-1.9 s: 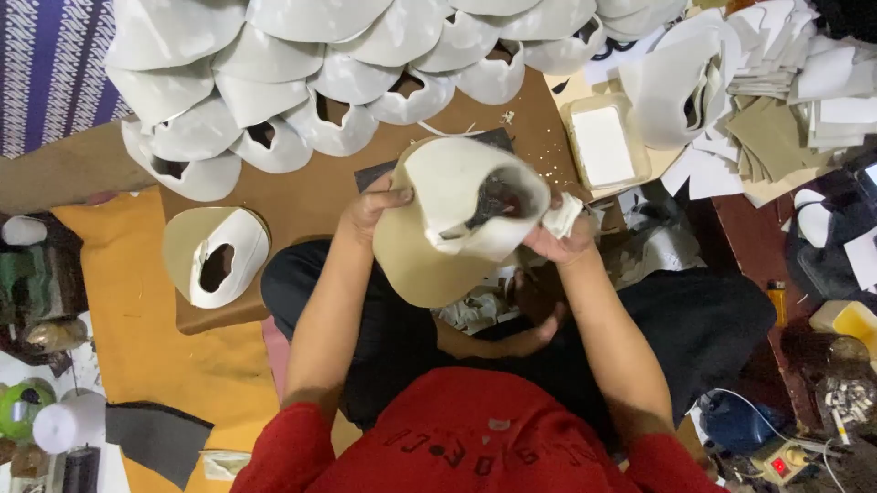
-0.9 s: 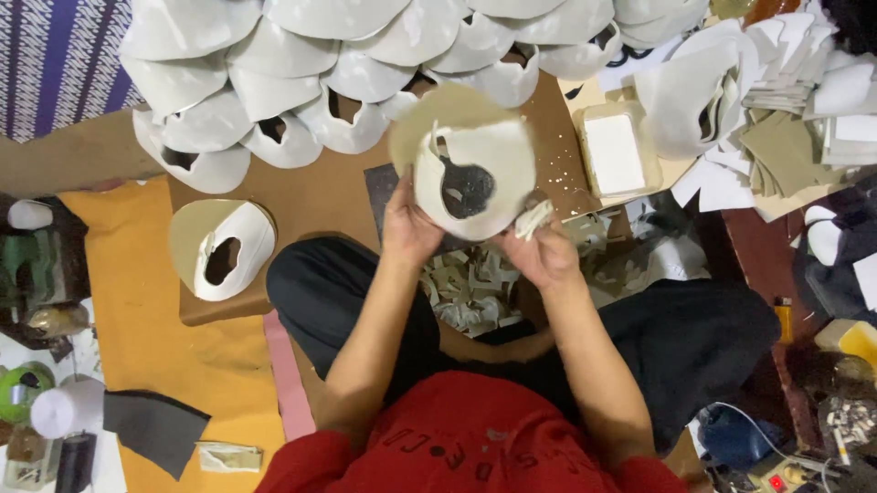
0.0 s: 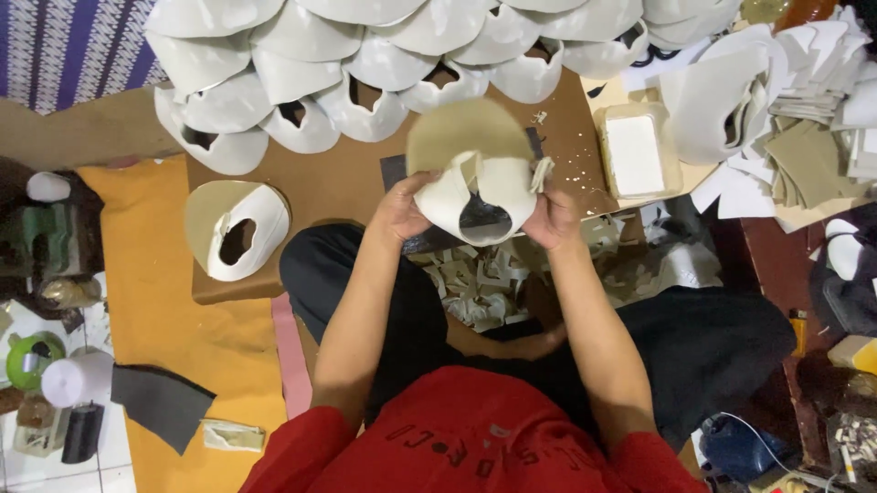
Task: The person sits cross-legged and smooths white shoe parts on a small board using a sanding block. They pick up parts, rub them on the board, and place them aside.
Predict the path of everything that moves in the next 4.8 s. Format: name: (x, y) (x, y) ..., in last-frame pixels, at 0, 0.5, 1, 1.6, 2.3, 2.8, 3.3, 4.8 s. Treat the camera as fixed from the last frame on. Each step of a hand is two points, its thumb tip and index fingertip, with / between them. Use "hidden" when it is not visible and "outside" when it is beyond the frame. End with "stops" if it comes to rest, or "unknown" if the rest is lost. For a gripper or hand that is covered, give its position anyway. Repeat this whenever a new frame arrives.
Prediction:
white shoe upper with tan toe: (473, 171) (512, 166) (566, 167) (607, 162) (464, 185) (461, 170) (463, 172) (421, 174)
white shoe upper with tan toe: (236, 230) (235, 221) (216, 191) (468, 168) hidden hidden hidden hidden
small folded white rubbing pad: (541, 174) (557, 170) (623, 169) (691, 168) (521, 175) (511, 159) (520, 176) (712, 104)
white shoe upper with grey flaps: (713, 99) (713, 99) (713, 99) (713, 99) (713, 99) (713, 99) (713, 99) (740, 66)
left hand: (442, 174)/(454, 168) (256, 252)/(233, 243) (209, 206)/(195, 237) (498, 227)/(493, 198) (426, 169)/(430, 173) (418, 167)/(401, 168) (450, 181)/(407, 181) (443, 191)/(389, 163)
right hand: (538, 176)/(528, 160) (558, 171)/(546, 160) (627, 170)/(615, 149) (702, 165)/(679, 155) (519, 177)/(516, 167) (505, 156)/(504, 161) (520, 169)/(522, 174) (713, 104)/(720, 99)

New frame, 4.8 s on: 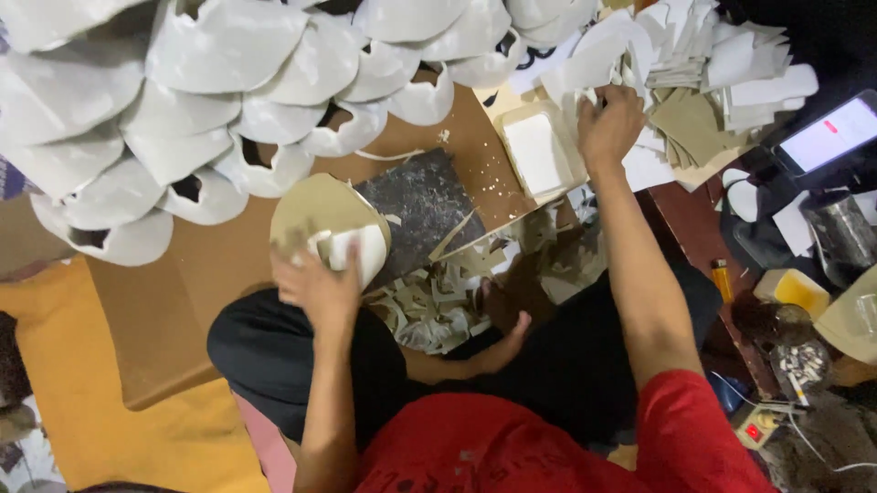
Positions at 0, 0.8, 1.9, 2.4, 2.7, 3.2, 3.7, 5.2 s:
white shoe upper with tan toe: (330, 230) (318, 240) (309, 246) stops
small folded white rubbing pad: (589, 100) (629, 77) (461, 208) (453, 228) (448, 227) (449, 227) (496, 179) (553, 176)
white shoe upper with grey flaps: (603, 62) (608, 83) (425, 191) (413, 204) (420, 201) (415, 203) (417, 199) (419, 195)
left hand: (355, 243)/(294, 228) (295, 267)/(303, 228) (367, 183)/(400, 181) (407, 191)/(400, 193) (408, 185)/(374, 184) (406, 225)/(397, 200) (418, 227)/(418, 209) (442, 231)/(426, 212)
right hand: (590, 100)/(595, 94) (634, 77)/(637, 71) (462, 208)/(473, 209) (448, 225)/(456, 223) (450, 227)/(458, 225) (450, 227)/(454, 224) (499, 183)/(507, 182) (549, 178)/(555, 171)

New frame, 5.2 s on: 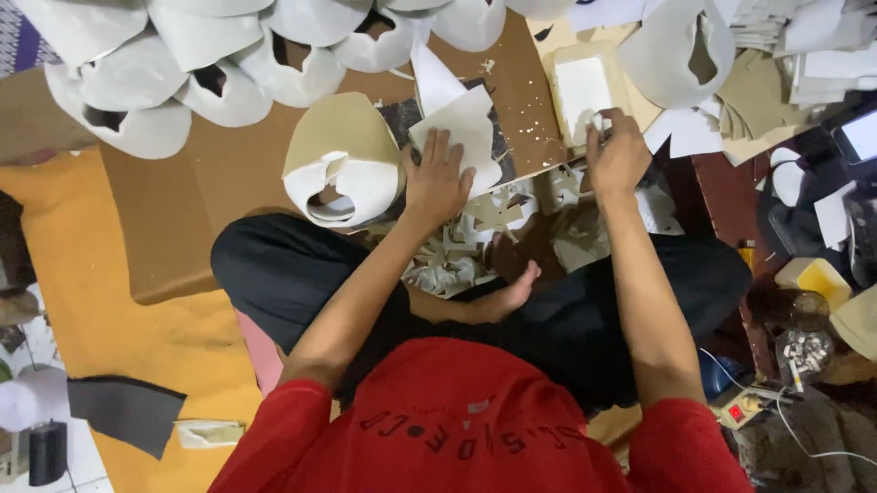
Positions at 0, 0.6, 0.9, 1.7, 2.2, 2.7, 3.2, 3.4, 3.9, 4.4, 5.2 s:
small folded white rubbing pad: (600, 123) (458, 135) (460, 119) (490, 139) (489, 148) (504, 175) (508, 179) (497, 172) (443, 174) (469, 127) (472, 165)
left hand: (473, 169)/(459, 146) (462, 189)/(436, 162) (464, 191)/(433, 166) (465, 199)/(429, 168) (465, 204)/(429, 168) (456, 207)/(430, 167) (455, 205)/(429, 166) (456, 205)/(429, 164) (455, 204)/(429, 163) (459, 207)/(429, 164) (449, 116)/(425, 107)
right hand: (596, 126)/(603, 118) (453, 135)/(460, 126) (452, 123)/(457, 111) (484, 147)/(493, 141) (485, 153)/(491, 146) (501, 182)/(507, 180) (506, 182)/(514, 183) (490, 175)/(498, 172) (444, 174)/(442, 169) (468, 129)/(470, 117) (473, 165)/(480, 159)

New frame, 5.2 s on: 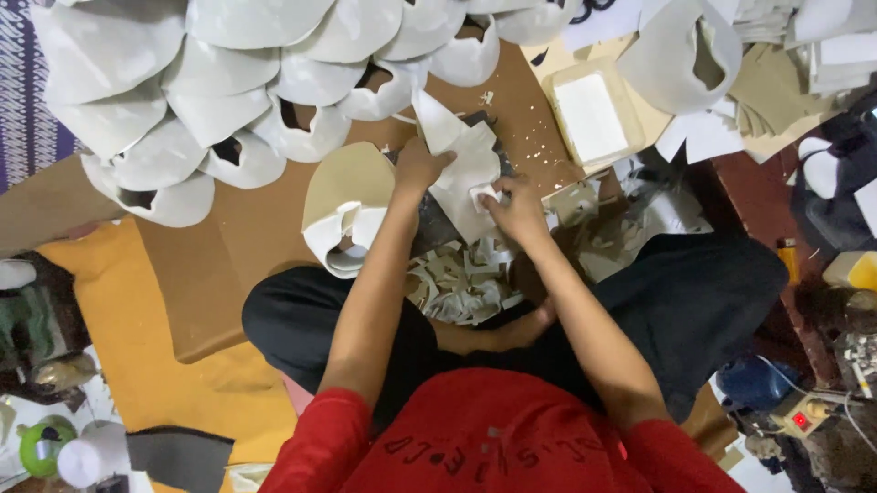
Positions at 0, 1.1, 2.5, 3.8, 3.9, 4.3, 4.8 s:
small folded white rubbing pad: (484, 197) (481, 192) (502, 207) (497, 180) (496, 186) (492, 174) (497, 213)
white shoe upper with grey flaps: (462, 167) (483, 168) (478, 166) (448, 171) stops
left hand: (457, 152)/(432, 145) (470, 138)/(477, 142) (459, 169)/(475, 167) (435, 130)/(433, 79) (465, 140)/(466, 125) (481, 205)/(468, 170) (467, 190)/(477, 168)
right hand: (485, 197)/(492, 190) (482, 194)/(474, 197) (505, 209)/(503, 209) (497, 180)/(505, 188) (493, 180)/(502, 183) (491, 180)/(486, 174) (505, 215)/(497, 217)

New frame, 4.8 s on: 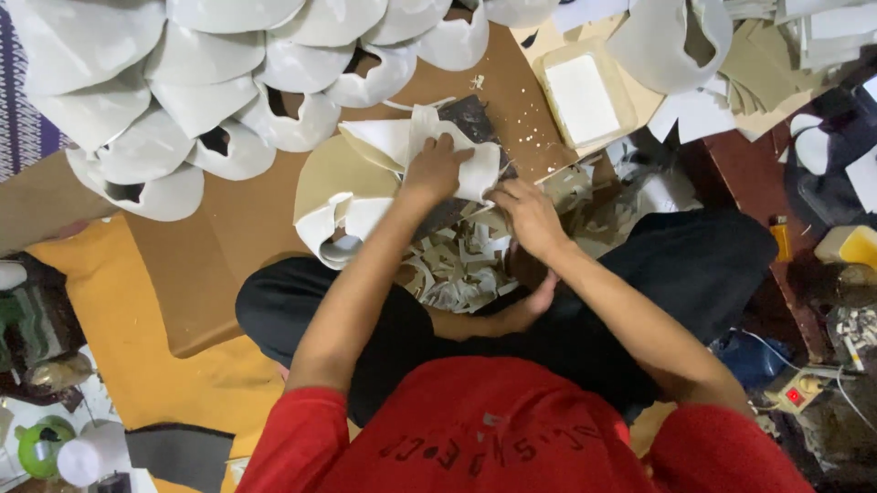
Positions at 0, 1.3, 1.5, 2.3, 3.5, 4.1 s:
small folded white rubbing pad: (491, 197) (441, 132) (451, 95) (494, 195) (527, 122) (535, 181)
white shoe upper with grey flaps: (438, 153) (426, 153) (430, 153) (438, 152) (437, 151) (467, 161)
left hand: (460, 176)/(470, 153) (453, 226)/(452, 196) (459, 219)/(452, 190) (456, 201)/(467, 186) (495, 203)/(478, 181) (390, 107)/(385, 110)
right hand: (498, 199)/(491, 201) (440, 142)/(436, 136) (463, 93)/(447, 88) (502, 195)/(487, 198) (534, 129)/(536, 116) (532, 193)/(527, 170)

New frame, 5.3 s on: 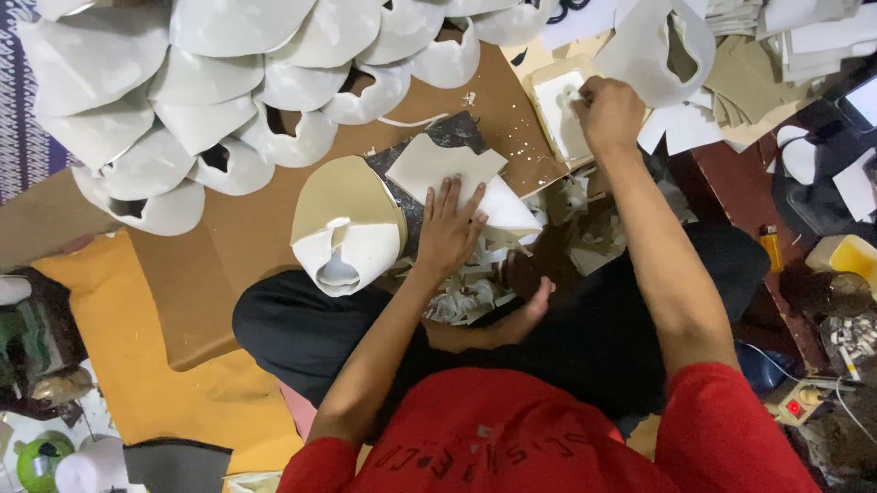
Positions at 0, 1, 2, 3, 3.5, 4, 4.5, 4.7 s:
small folded white rubbing pad: (571, 99) (440, 183) (482, 155) (407, 129) (438, 134) (423, 178) (398, 174) (394, 138)
white shoe upper with grey flaps: (459, 181) (441, 181) (450, 179) (442, 180) (442, 181) (438, 176) (448, 185) (439, 182)
left hand: (482, 217)/(482, 185) (470, 258)/(454, 226) (472, 245)/(451, 223) (467, 246)/(453, 215) (472, 265)/(452, 216) (477, 267)/(453, 214) (468, 241)/(452, 215) (460, 233)/(454, 209)
right hand: (573, 103)/(582, 96) (444, 177)/(445, 169) (480, 159)/(487, 154) (412, 134)/(406, 117) (440, 137)/(438, 124) (425, 180)/(421, 172) (399, 173)/(399, 166) (393, 146)/(389, 130)

